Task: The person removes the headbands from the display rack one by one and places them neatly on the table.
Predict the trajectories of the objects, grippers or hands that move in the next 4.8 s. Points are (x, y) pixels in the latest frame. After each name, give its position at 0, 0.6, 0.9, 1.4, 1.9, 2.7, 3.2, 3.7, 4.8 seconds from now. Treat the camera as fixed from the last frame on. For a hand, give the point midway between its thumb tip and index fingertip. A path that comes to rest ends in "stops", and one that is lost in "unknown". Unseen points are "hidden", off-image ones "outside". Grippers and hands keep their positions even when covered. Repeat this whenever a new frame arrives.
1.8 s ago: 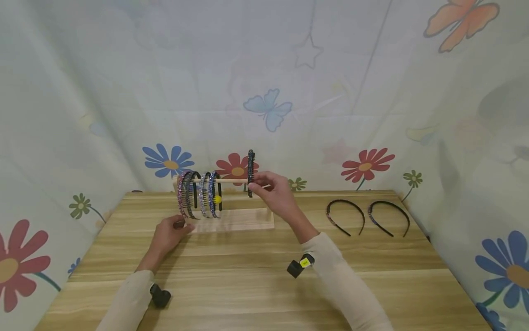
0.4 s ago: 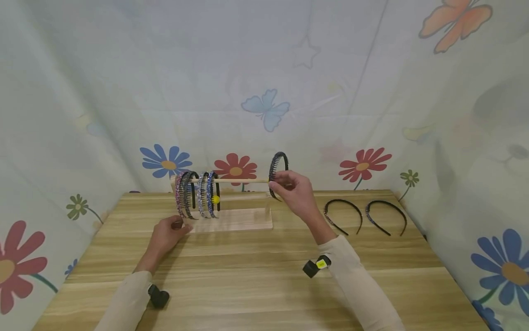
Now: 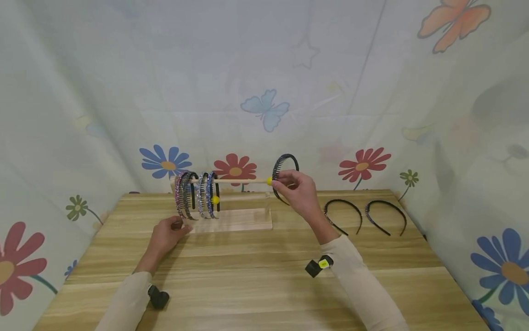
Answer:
black toothed headband: (285, 177) (296, 185) (299, 191) (298, 202) (298, 208) (298, 211) stops
right hand: (269, 180) (274, 184) (277, 187) (275, 195) (275, 201) (276, 204) (276, 206) (275, 207) (279, 197)

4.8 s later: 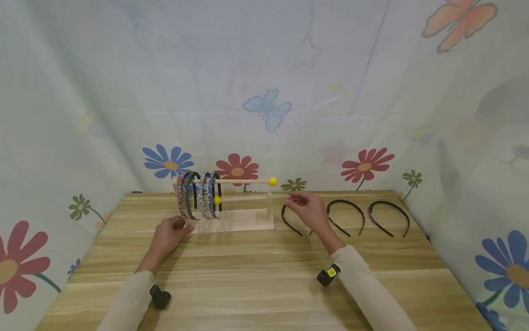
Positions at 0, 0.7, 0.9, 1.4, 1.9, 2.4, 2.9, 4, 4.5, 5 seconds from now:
blue rhinestone headband: (214, 194) (214, 194) (214, 194) (214, 194) (214, 194) (214, 194) (214, 193) (229, 185) (237, 179) (249, 173)
right hand: (281, 197) (258, 192) (247, 193) (223, 193) (211, 197) (207, 200) (208, 201) (223, 191) (232, 187) (243, 180)

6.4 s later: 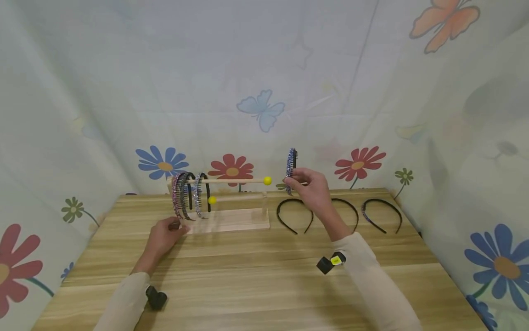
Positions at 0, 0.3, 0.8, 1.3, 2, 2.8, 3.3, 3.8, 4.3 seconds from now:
blue rhinestone headband: (291, 171) (307, 174) (327, 183) (350, 198) (381, 222) (404, 243) (409, 253) (408, 257) (408, 258)
right hand: (281, 176) (294, 178) (311, 182) (329, 196) (356, 214) (377, 230) (380, 241) (378, 246) (377, 246)

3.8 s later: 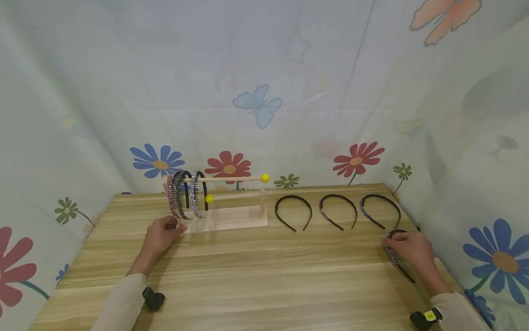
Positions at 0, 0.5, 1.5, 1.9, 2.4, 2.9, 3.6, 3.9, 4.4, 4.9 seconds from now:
right hand: (377, 243) (376, 242) (361, 209) (331, 200) (292, 195) (258, 194) (213, 201) (201, 200) (191, 200) (189, 202)

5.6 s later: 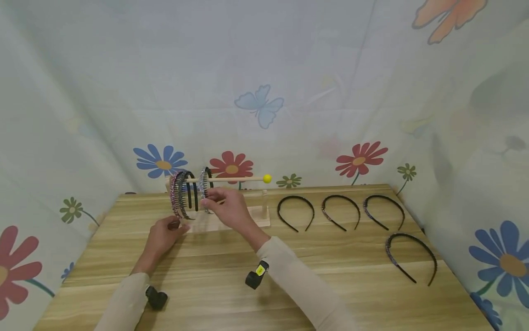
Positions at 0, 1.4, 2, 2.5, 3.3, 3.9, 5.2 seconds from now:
silver rhinestone headband: (206, 189) (231, 174) (245, 166) (257, 164) (281, 168) (303, 176) (337, 212)
right hand: (200, 197) (225, 183) (239, 175) (250, 173) (268, 178) (286, 184) (310, 207)

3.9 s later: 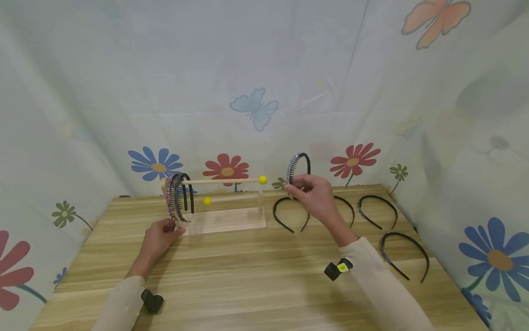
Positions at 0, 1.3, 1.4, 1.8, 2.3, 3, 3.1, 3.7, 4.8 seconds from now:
silver rhinestone headband: (298, 177) (332, 212) (333, 214) (341, 224) (351, 237) (356, 249) (356, 250) (357, 254) (357, 256)
right hand: (281, 184) (306, 208) (307, 209) (315, 218) (323, 229) (328, 239) (329, 240) (329, 243) (329, 236)

